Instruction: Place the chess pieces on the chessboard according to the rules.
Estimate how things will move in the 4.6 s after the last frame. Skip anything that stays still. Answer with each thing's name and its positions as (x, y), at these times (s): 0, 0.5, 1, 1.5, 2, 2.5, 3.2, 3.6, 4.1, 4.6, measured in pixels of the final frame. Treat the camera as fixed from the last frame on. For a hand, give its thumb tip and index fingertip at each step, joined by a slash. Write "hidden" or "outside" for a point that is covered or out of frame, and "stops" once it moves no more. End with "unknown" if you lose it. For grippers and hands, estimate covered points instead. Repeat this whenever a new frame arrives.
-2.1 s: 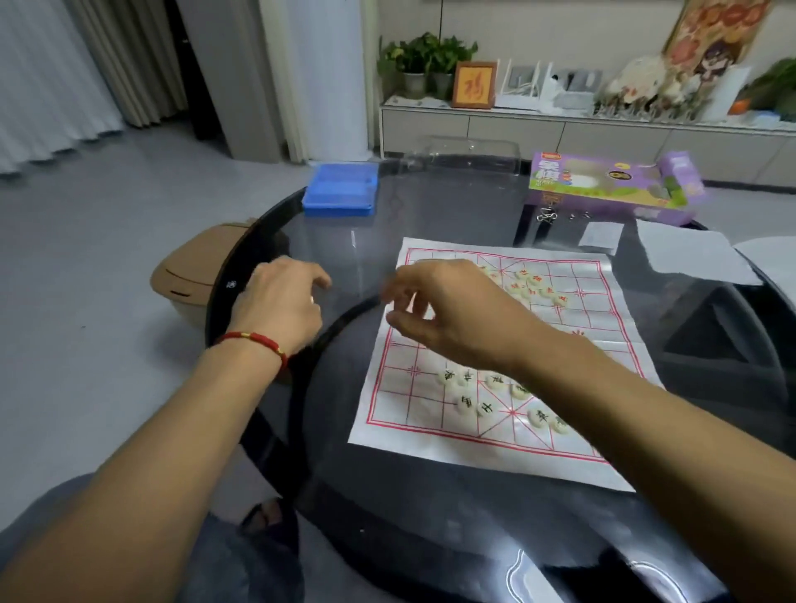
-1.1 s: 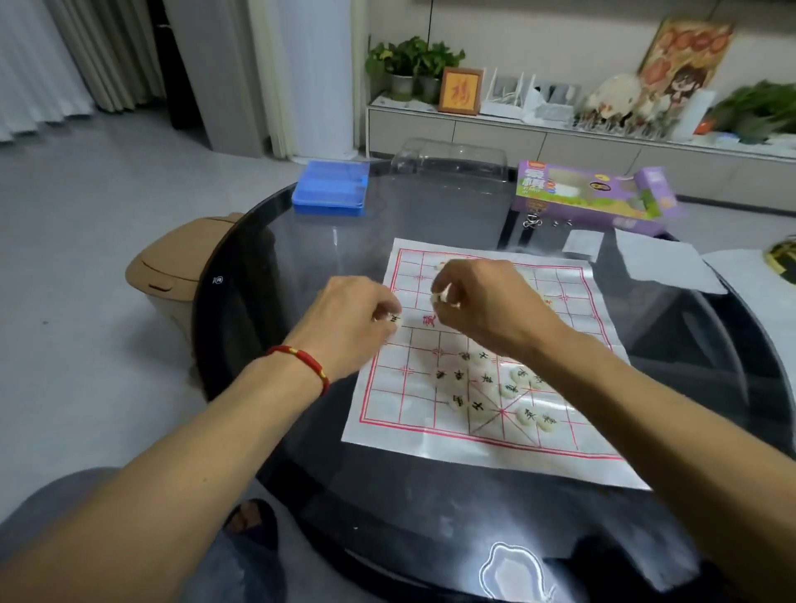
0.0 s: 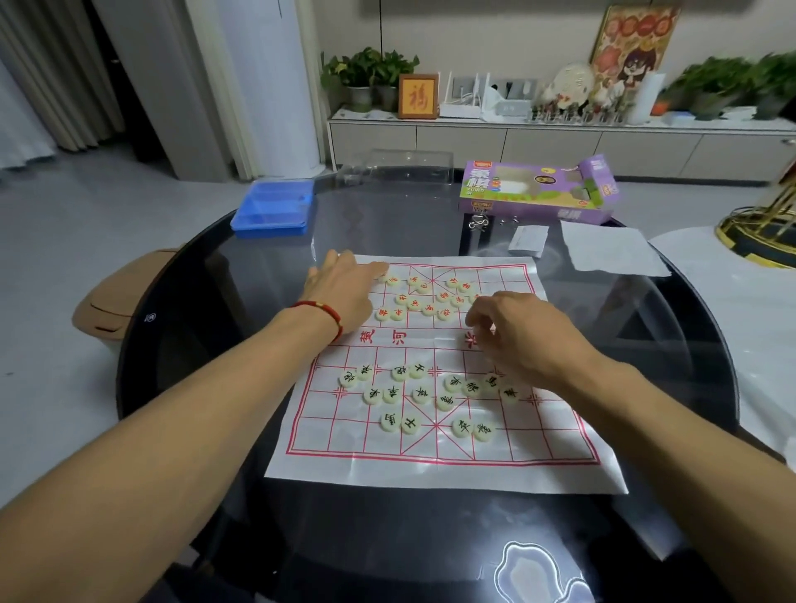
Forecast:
round black horse chess piece: (510, 394) (510, 394) (510, 394) (510, 394) (511, 412) (531, 457) hidden hidden (521, 454) (521, 454)
round black elephant chess piece: (483, 431) (483, 431) (483, 431) (483, 431) (483, 431) (483, 431) (483, 431) (468, 424) (483, 447) (484, 450)
left hand: (358, 291)/(384, 255) (369, 307)/(376, 289) (348, 368)/(350, 326) (343, 366)/(341, 338) (441, 417)/(442, 386) (444, 426)/(447, 387) (419, 416)/(441, 381) (398, 428)/(421, 391) stops
right hand: (479, 323)/(469, 320) (496, 335)/(481, 329) (530, 373)/(517, 364) (478, 366)/(479, 352) (507, 416)/(493, 391) (522, 468)/(515, 436) (499, 440)/(497, 416) (460, 426)/(456, 409) (474, 449)/(464, 430) (475, 455)/(470, 432)

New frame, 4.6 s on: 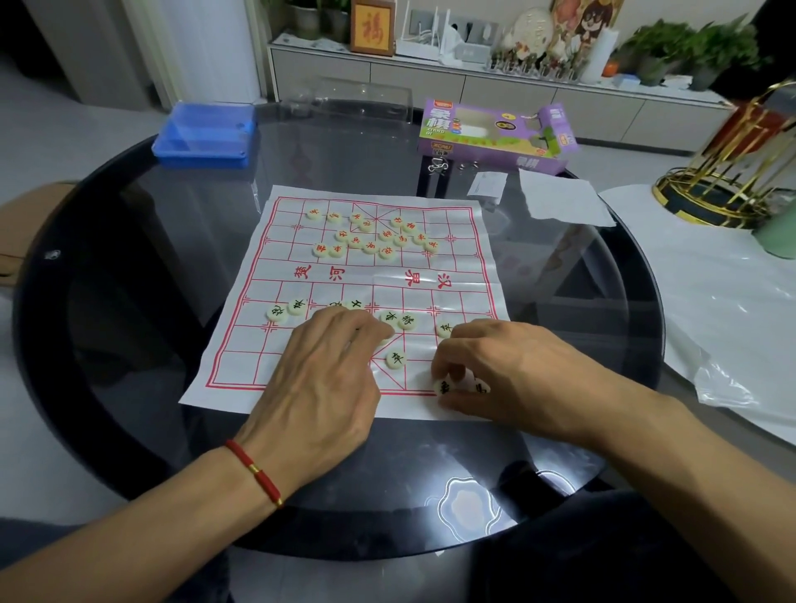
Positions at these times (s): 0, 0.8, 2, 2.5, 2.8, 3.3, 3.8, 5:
round black chariot chess piece: (408, 322) (386, 314) (521, 394) stops
round black soldier chess piece: (445, 329) (445, 329) (445, 329) (445, 329) (447, 329) (496, 311) (494, 315) hidden
left hand: (361, 372)/(383, 334) (331, 363)/(353, 326) (359, 366)/(363, 336) (361, 361)/(365, 337) (355, 359)/(362, 336) (357, 360)/(360, 336) (356, 361)/(360, 336) (289, 352)/(319, 317)
right hand: (436, 391)/(430, 370) (382, 313)/(367, 295) (520, 405)/(512, 377) (497, 369)/(496, 347) (452, 329)/(432, 308) (494, 314)/(494, 298) (488, 319)/(486, 301) (389, 332)/(378, 310)

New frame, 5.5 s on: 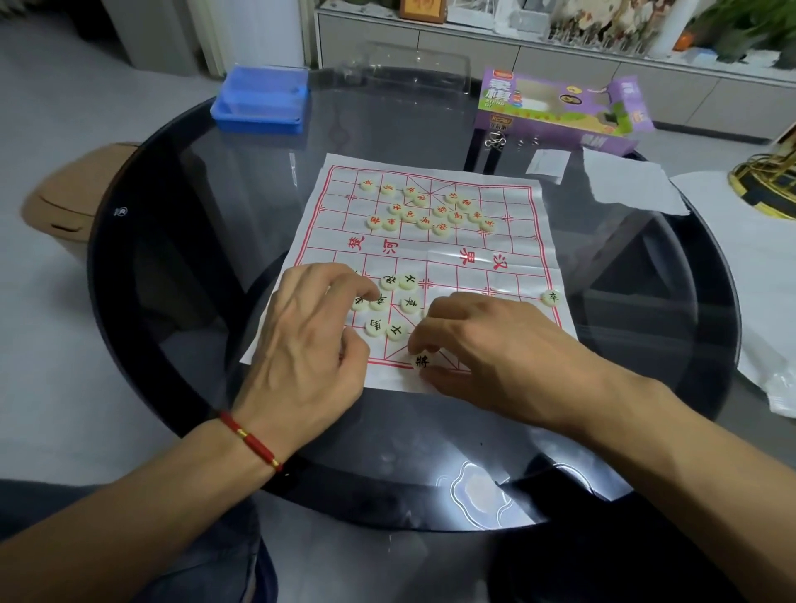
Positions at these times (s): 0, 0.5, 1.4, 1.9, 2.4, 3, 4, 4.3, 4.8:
round black advisor chess piece: (408, 281) (408, 281) (408, 281) (408, 281) (408, 281) (404, 269) (383, 367) stops
round black advisor chess piece: (396, 331) (396, 331) (462, 361) (458, 370) stops
left hand: (341, 333)/(367, 296) (343, 333)/(367, 298) (344, 332)/(369, 299) (345, 332)/(368, 301) (330, 327)/(354, 290) (360, 305)/(361, 286) (381, 343)/(395, 335) (385, 365)/(396, 344) (382, 371)/(386, 345)
right hand: (418, 360)/(403, 338) (410, 365)/(402, 338) (458, 365)/(450, 349) (452, 368)/(440, 351) (438, 293)/(423, 271) (397, 272)/(404, 253) (481, 301)/(476, 299) (478, 321)/(461, 306) (470, 326)/(455, 313)

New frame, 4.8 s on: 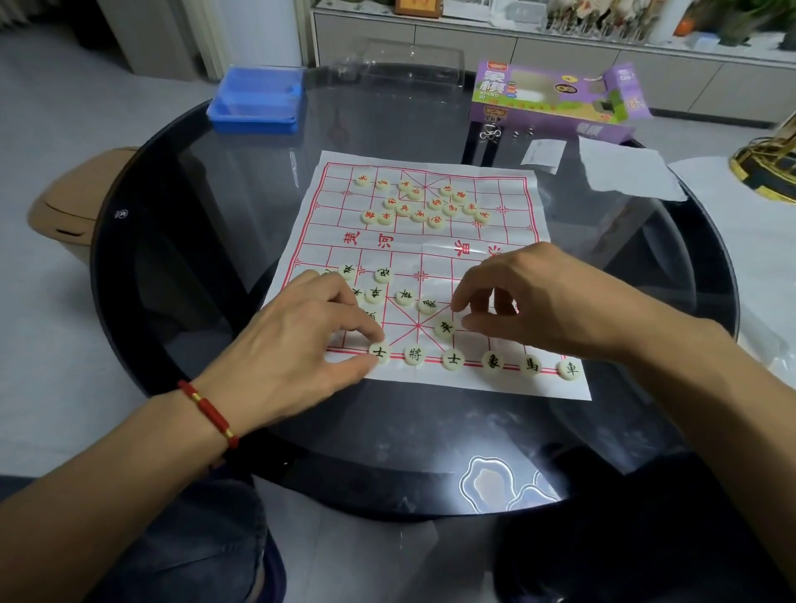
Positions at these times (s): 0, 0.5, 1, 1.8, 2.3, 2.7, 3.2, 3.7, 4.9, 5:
round black elephant chess piece: (428, 305) (428, 305) (428, 305) (429, 304) (447, 292) (360, 313) (338, 347) (342, 347) stops
round black horse chess piece: (370, 318) (370, 318) (370, 318) (370, 318) (370, 318) (370, 318) (370, 318) (370, 318) (302, 345) (303, 344)
round black soldier chess piece: (445, 327) (449, 322) (496, 273) hidden hidden hidden hidden hidden hidden hidden
left hand: (377, 362)/(381, 337) (384, 363)/(387, 330) (383, 362)/(384, 325) (345, 313)/(348, 295) (349, 315)/(352, 299) (354, 309)/(356, 288) (337, 330)/(347, 323) (342, 355)/(349, 325) (309, 328)/(321, 325) (306, 321)/(324, 314)
right hand: (463, 316)/(449, 304) (450, 322)/(434, 305) (497, 276)/(488, 258) (434, 295)/(427, 271) (438, 292)/(451, 282) (350, 321)/(374, 298) (425, 276)/(422, 281) (391, 307)/(378, 297) (393, 267)/(394, 274) (394, 267)/(397, 276)

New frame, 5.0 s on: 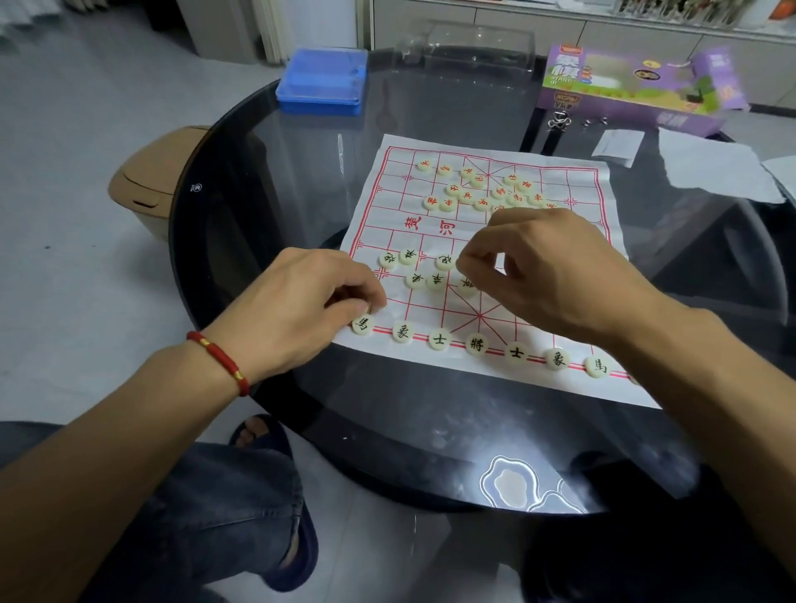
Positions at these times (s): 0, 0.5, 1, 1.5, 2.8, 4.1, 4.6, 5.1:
round black cannon chess piece: (388, 260) (388, 260) (388, 260) (388, 260) (501, 230) (587, 306) hidden hidden
round black chariot chess piece: (414, 280) (414, 280) (413, 281) (347, 267) (328, 316) hidden hidden hidden
left hand: (367, 303)/(385, 297) (367, 334)/(399, 274) (374, 335)/(401, 272) (349, 264)/(354, 255) (331, 323)/(344, 296) (362, 283)/(374, 262) (374, 279)/(387, 263) (389, 245)/(415, 222)
right hand: (464, 254)/(462, 264) (474, 256)/(467, 254) (410, 278)/(398, 252) (404, 239)/(416, 219) (499, 243)/(483, 216) (588, 311)/(579, 284) (541, 291)/(535, 269) (457, 247)/(442, 233)

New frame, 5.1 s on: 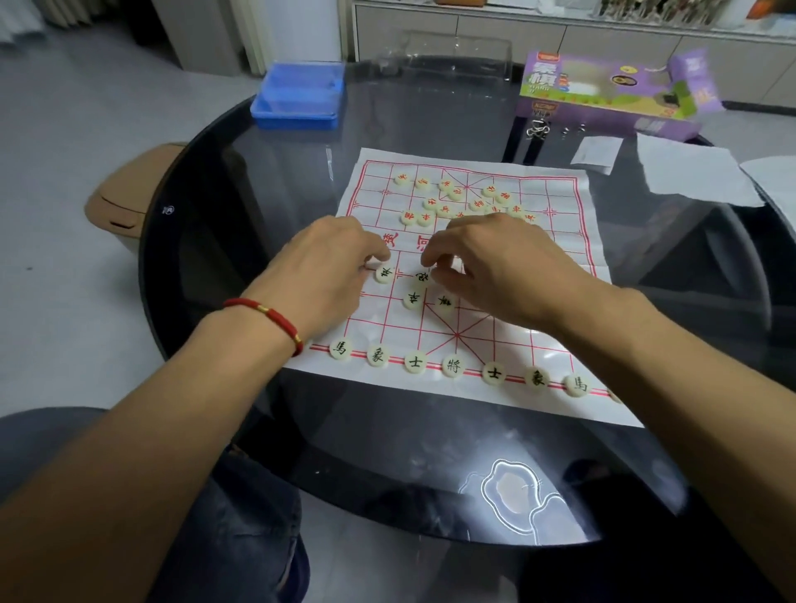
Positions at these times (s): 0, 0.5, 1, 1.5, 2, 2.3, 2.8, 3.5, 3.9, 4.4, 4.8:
round black cannon chess piece: (422, 279) (410, 267) (351, 282) (354, 289) (354, 289) (357, 293) (356, 292) hidden hidden hidden hidden
round black soldier chess piece: (445, 302) (445, 302) (445, 302) (445, 302) (445, 302) (446, 303) (471, 274) (465, 278) stops
left hand: (364, 264)/(390, 239) (372, 250)/(385, 233) (356, 262)/(368, 257) (353, 279)/(366, 254) (361, 295)/(371, 264) (363, 295)/(370, 270) (359, 299)/(360, 278) (416, 300)/(420, 267) (381, 270)/(393, 236) (391, 271)/(403, 250) (398, 272)/(406, 252)
right hand: (433, 264)/(418, 250) (410, 267)/(409, 255) (421, 218)/(416, 225) (430, 244)/(421, 247) (469, 251)/(459, 254) (458, 291)/(443, 272) (479, 274)/(450, 257) (473, 276)/(459, 251) (466, 283)/(454, 263) stops

